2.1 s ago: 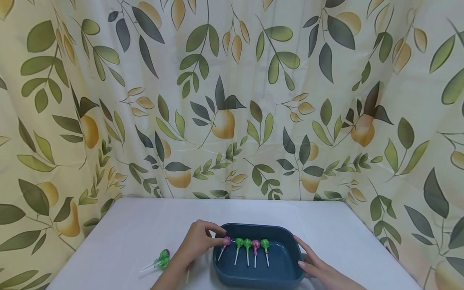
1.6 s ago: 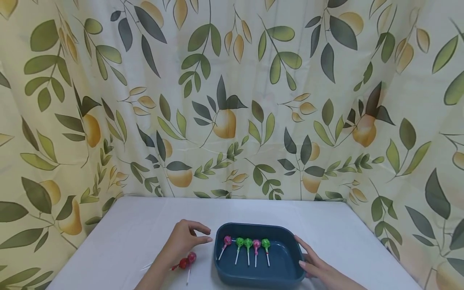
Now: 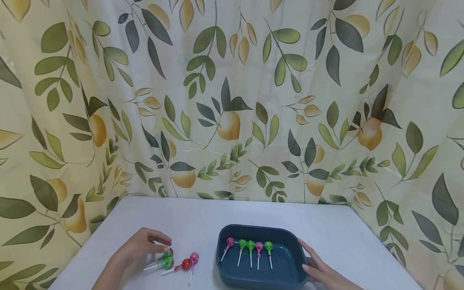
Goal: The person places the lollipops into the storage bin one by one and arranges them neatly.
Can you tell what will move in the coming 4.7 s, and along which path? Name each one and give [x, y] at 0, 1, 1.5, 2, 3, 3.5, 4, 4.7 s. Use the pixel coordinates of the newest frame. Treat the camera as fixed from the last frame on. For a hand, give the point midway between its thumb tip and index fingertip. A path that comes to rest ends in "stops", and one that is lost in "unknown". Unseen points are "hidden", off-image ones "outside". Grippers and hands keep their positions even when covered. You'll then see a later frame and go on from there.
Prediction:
green lollipop: [166, 257] [167, 256] [167, 256] [166, 255] [163, 236] [173, 231] [184, 225] [204, 222]
left hand: [178, 245] [178, 252] [177, 254] [175, 253] [173, 234] [183, 228] [194, 223] [214, 219]

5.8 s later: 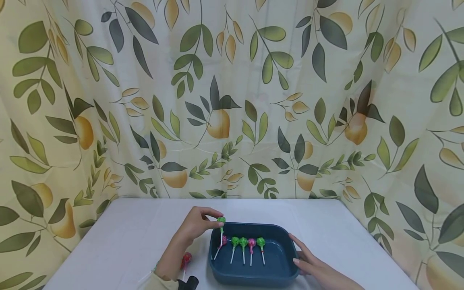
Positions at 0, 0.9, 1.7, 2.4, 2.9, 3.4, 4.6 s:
green lollipop: [221, 223] [247, 229] [266, 237] [271, 241] stops
left hand: [231, 220] [256, 225] [276, 233] [280, 237] [280, 238] stops

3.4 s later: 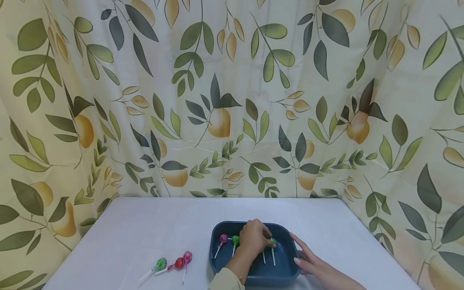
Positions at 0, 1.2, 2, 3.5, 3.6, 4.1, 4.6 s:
left hand: [281, 240] [280, 240] [281, 242] [269, 229] [265, 228] [242, 224] [215, 222]

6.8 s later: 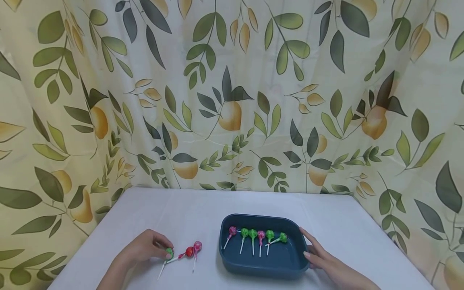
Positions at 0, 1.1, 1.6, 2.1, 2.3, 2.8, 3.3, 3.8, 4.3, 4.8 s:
green lollipop: [168, 255] [194, 220] [220, 215] [241, 218] [246, 220] [263, 228] [275, 236] stops
left hand: [180, 252] [204, 216] [231, 211] [251, 215] [256, 216] [274, 226] [285, 232] stops

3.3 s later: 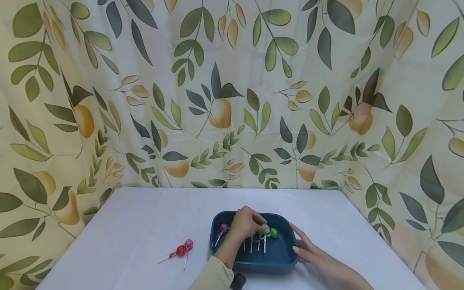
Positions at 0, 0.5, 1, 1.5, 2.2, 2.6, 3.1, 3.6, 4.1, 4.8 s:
left hand: [276, 227] [278, 227] [278, 227] [278, 227] [277, 223] [270, 217] [257, 216] [236, 220] [211, 233] [194, 243]

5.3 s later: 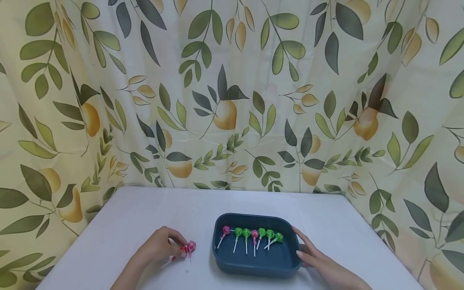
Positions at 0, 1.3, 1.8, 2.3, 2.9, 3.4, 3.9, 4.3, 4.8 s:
red lollipop: [182, 252] [181, 245] [192, 232] [211, 225] [230, 226] [232, 231] [231, 237] [231, 239] [230, 241]
left hand: [194, 249] [193, 242] [205, 229] [223, 222] [240, 221] [243, 227] [242, 234] [241, 237] [240, 239]

